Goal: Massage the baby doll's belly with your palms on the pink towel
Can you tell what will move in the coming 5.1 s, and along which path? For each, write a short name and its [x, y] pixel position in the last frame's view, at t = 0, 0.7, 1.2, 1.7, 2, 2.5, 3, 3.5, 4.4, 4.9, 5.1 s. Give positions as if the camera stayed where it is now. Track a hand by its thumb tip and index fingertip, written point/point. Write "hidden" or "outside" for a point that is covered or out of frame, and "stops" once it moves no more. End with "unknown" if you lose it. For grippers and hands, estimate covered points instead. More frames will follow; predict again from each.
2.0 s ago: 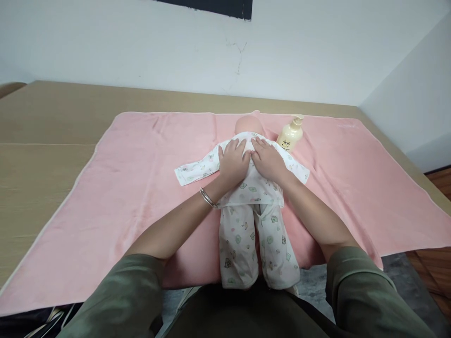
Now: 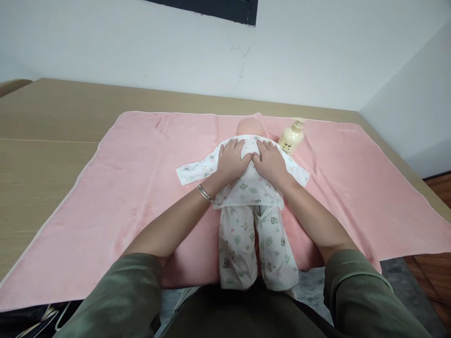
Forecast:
left hand: [248, 153]/[244, 141] [247, 153]/[244, 149] [248, 154]/[242, 152] [248, 154]/[244, 145] [248, 156]/[245, 145] [249, 160]/[246, 149] [250, 154]/[247, 147] [248, 153]/[246, 144] [247, 155]/[248, 147] [245, 154]/[242, 146] [245, 154]/[242, 145]
right hand: [255, 153]/[258, 141] [256, 152]/[256, 155] [256, 152]/[258, 152] [255, 156]/[255, 148] [255, 153]/[255, 147] [256, 152]/[259, 142] [256, 150]/[259, 142] [255, 151]/[257, 142] [252, 153]/[255, 143] [252, 155]/[255, 146] [253, 152]/[258, 142]

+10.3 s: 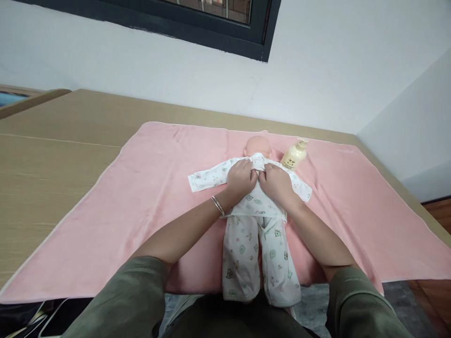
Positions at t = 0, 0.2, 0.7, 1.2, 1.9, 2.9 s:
left hand: [252, 169]/[254, 165] [251, 171]/[255, 170] [250, 170]/[253, 164] [250, 169]/[253, 163] [250, 163]/[251, 161] [283, 133]/[289, 129]
right hand: [262, 171]/[263, 173] [269, 167]/[264, 173] [261, 168]/[260, 157] [263, 168]/[259, 158] [265, 167]/[260, 167] [299, 144]/[294, 137]

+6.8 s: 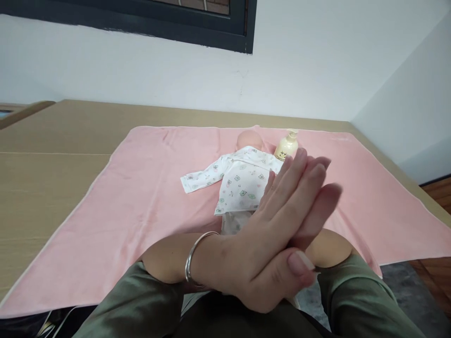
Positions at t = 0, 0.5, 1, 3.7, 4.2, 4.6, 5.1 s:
baby doll in white patterned pajamas: [247, 193] [247, 193] [247, 193] hidden hidden hidden [271, 120]
left hand: [310, 259]/[341, 178] [342, 288]/[382, 211] [255, 167]/[250, 108] unknown

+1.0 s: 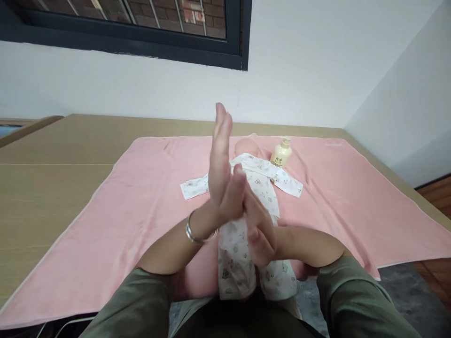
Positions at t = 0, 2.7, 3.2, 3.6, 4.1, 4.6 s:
baby doll in white patterned pajamas: [251, 190] hidden hidden hidden [268, 128] [270, 127]

